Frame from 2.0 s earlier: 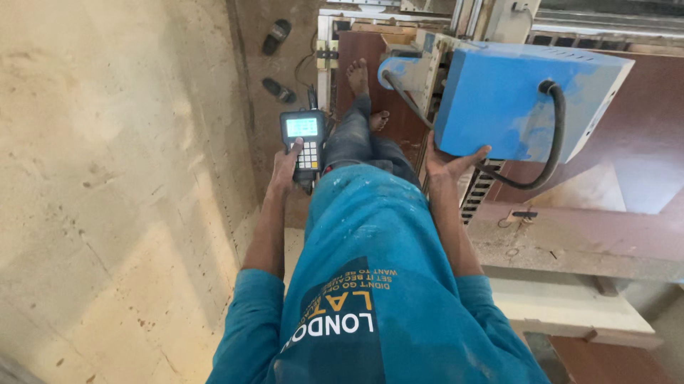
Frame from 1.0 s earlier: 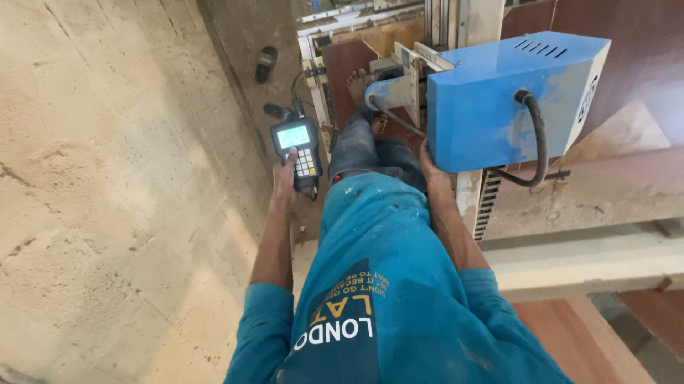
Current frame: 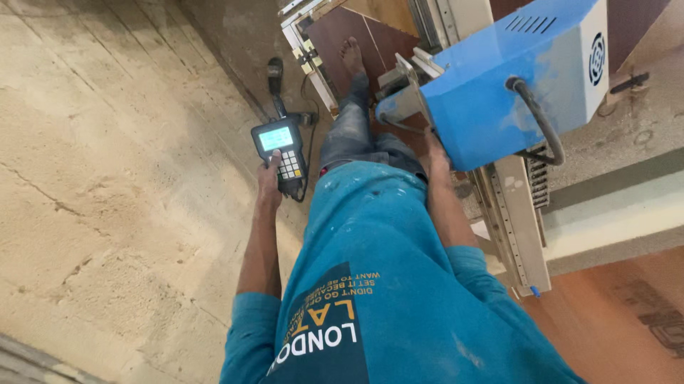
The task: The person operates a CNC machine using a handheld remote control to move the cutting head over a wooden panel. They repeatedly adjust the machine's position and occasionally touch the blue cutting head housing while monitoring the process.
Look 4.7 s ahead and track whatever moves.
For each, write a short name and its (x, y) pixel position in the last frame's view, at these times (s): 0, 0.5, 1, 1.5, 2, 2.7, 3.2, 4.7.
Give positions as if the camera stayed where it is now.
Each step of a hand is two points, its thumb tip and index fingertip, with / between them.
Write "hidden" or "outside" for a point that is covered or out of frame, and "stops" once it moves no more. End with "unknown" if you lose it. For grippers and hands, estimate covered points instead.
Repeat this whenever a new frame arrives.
black handheld CNC remote control: (280, 150) (284, 156) (296, 138) (322, 151) (321, 161) (316, 123) (316, 77) (374, 24)
left hand: (278, 145)/(286, 148) (284, 151)/(290, 153) (297, 131)/(301, 137) (324, 147)/(324, 149) (323, 157)/(323, 158) (320, 117)/(322, 122) (319, 70)/(320, 81) (382, 8)/(377, 24)
right hand: (459, 118)/(460, 100) (477, 156)/(476, 139) (490, 194)/(490, 181) (501, 220)/(502, 209) (504, 241)/(501, 225) (525, 273)/(507, 236) (531, 251)/(515, 214) (562, 93)/(561, 67)

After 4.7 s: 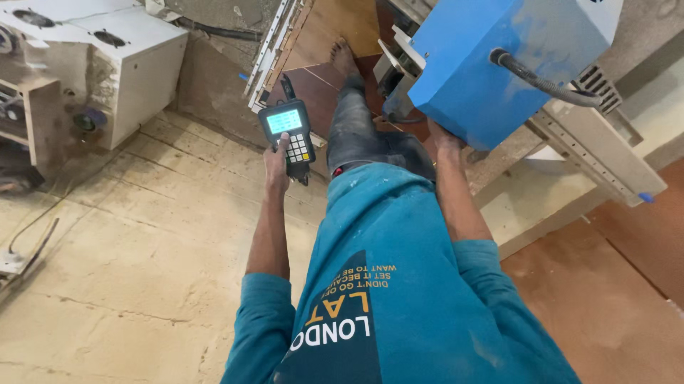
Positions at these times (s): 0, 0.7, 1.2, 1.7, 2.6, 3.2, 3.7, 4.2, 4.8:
black handheld CNC remote control: (289, 135) (281, 138) (309, 172) (344, 211) (359, 214) (352, 212) (326, 175) (291, 144) (307, 132)
left hand: (286, 127)/(292, 129) (279, 126)/(287, 128) (308, 165)/(313, 163) (340, 206)/(346, 202) (356, 208)/(362, 201) (352, 207)/(358, 202) (325, 169)/(333, 171) (292, 135)/(300, 134) (313, 122)/(317, 118)
right hand: (471, 104)/(459, 84) (459, 87)/(449, 68) (476, 99)/(473, 88) (506, 137)/(508, 126) (554, 174)/(551, 161) (580, 191)/(574, 175) (584, 180)/(567, 182) (576, 143)/(578, 165) (570, 112)/(586, 156)

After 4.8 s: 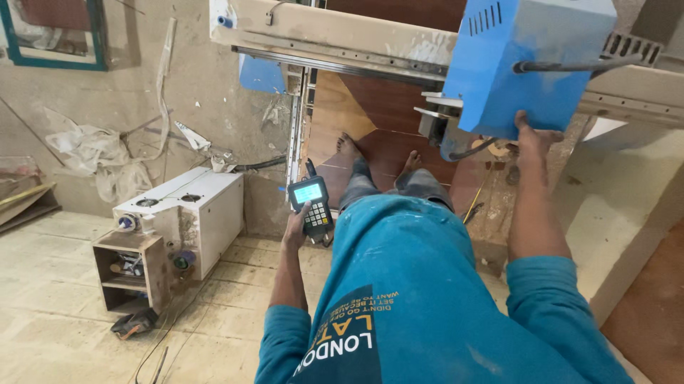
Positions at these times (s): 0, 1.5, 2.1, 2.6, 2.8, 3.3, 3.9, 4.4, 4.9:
black handheld CNC remote control: (311, 205) (362, 235) (343, 204) (330, 180) (330, 186) (315, 169) (313, 161) (354, 181) (375, 190)
left hand: (311, 194)/(316, 191) (358, 229)/(359, 224) (338, 198)/(344, 198) (324, 172)/(329, 173) (325, 176)/(327, 176) (310, 159)/(320, 166) (311, 150)/(317, 157) (350, 173)/(352, 175) (371, 181)/(374, 185)
right hand: (516, 94)/(570, 120) (364, 35)/(393, 23) (316, 5)/(342, 10) outside outside/(347, 14) (396, 13)/(368, 21) (451, 31)/(428, 31) (466, 48)/(451, 45) (515, 51)/(500, 48)

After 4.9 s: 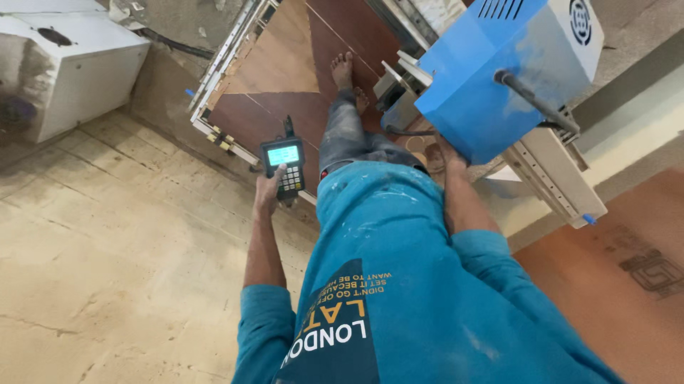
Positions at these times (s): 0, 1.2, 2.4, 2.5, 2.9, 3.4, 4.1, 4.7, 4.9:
black handheld CNC remote control: (285, 167) (309, 196) (270, 161) (269, 159) (266, 163) (279, 179) (291, 199) (282, 176) (274, 159)
left hand: (286, 158)/(288, 160) (312, 191)/(311, 191) (270, 152)/(275, 155) (268, 150)/(274, 156) (267, 155)/(273, 160) (280, 171)/(283, 176) (291, 192)/(297, 195) (280, 166)/(282, 164) (271, 149)/(277, 152)
right hand: (466, 116)/(458, 106) (518, 170)/(511, 156) (487, 126)/(547, 139) (482, 120)/(543, 132) (486, 108)/(515, 108) (475, 82)/(461, 86) (400, 25)/(388, 29) outside outside

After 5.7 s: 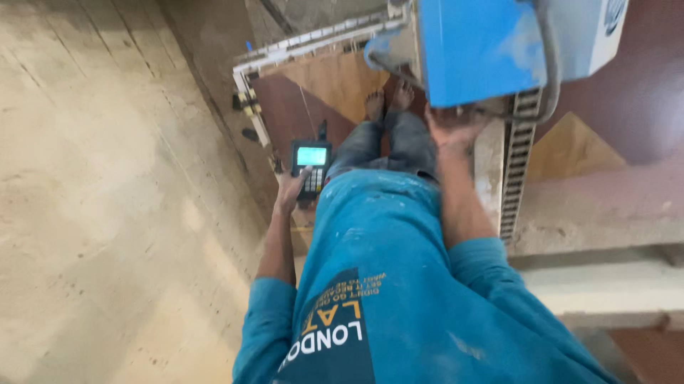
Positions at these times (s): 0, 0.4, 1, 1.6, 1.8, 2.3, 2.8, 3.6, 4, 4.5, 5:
black handheld CNC remote control: (311, 169) (298, 159) (259, 160) (243, 178) (239, 176) (231, 174) (190, 159) (200, 175) (225, 189) (240, 209) (252, 200)
left hand: (316, 158)/(310, 153) (298, 149)/(300, 150) (261, 152)/(266, 157) (243, 172)/(249, 176) (238, 171)/(245, 174) (230, 167)/(238, 172) (186, 151)/(199, 154) (195, 168)/(209, 172) (221, 184)/(233, 189) (239, 205)/(247, 208) (252, 194)/(259, 198)
right hand: (500, 84)/(460, 67) (469, 75)/(449, 58) (432, 135)/(412, 118) (402, 179)/(386, 162) (398, 184)/(385, 168) (381, 171)/(366, 157) (343, 146)/(326, 132) (303, 125)/(291, 125) (336, 156)/(337, 156) (367, 202)/(367, 199) (367, 149)/(363, 146)

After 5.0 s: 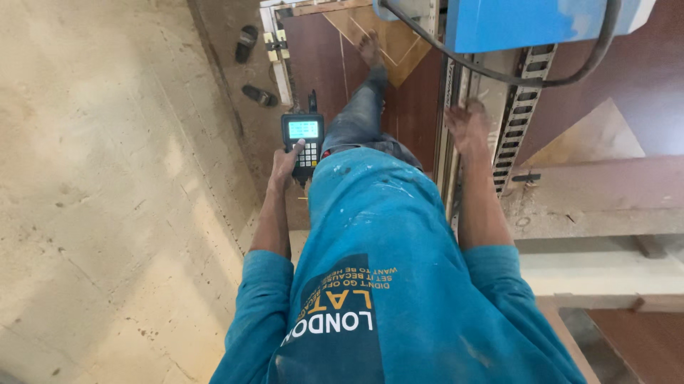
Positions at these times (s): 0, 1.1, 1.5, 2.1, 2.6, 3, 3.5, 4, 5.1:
black handheld CNC remote control: (303, 142) (354, 99) (365, 122) (321, 114) (318, 100) (314, 96) (312, 125) (311, 144) (375, 154)
left hand: (307, 133)/(308, 142) (359, 85)/(356, 94) (364, 110)/(365, 117) (322, 103)/(322, 113) (324, 87)/(322, 96) (317, 86)/(321, 94) (319, 116)/(323, 127) (317, 137)/(320, 138) (389, 150)/(377, 149)
right hand: (471, 84)/(461, 82) outside (545, 13)/outside (504, 69)/(485, 54) (506, 76)/(492, 51) (499, 64)/(480, 40) (474, 43)/(454, 33) (460, 101)/(452, 107) (494, 211)/(486, 207)

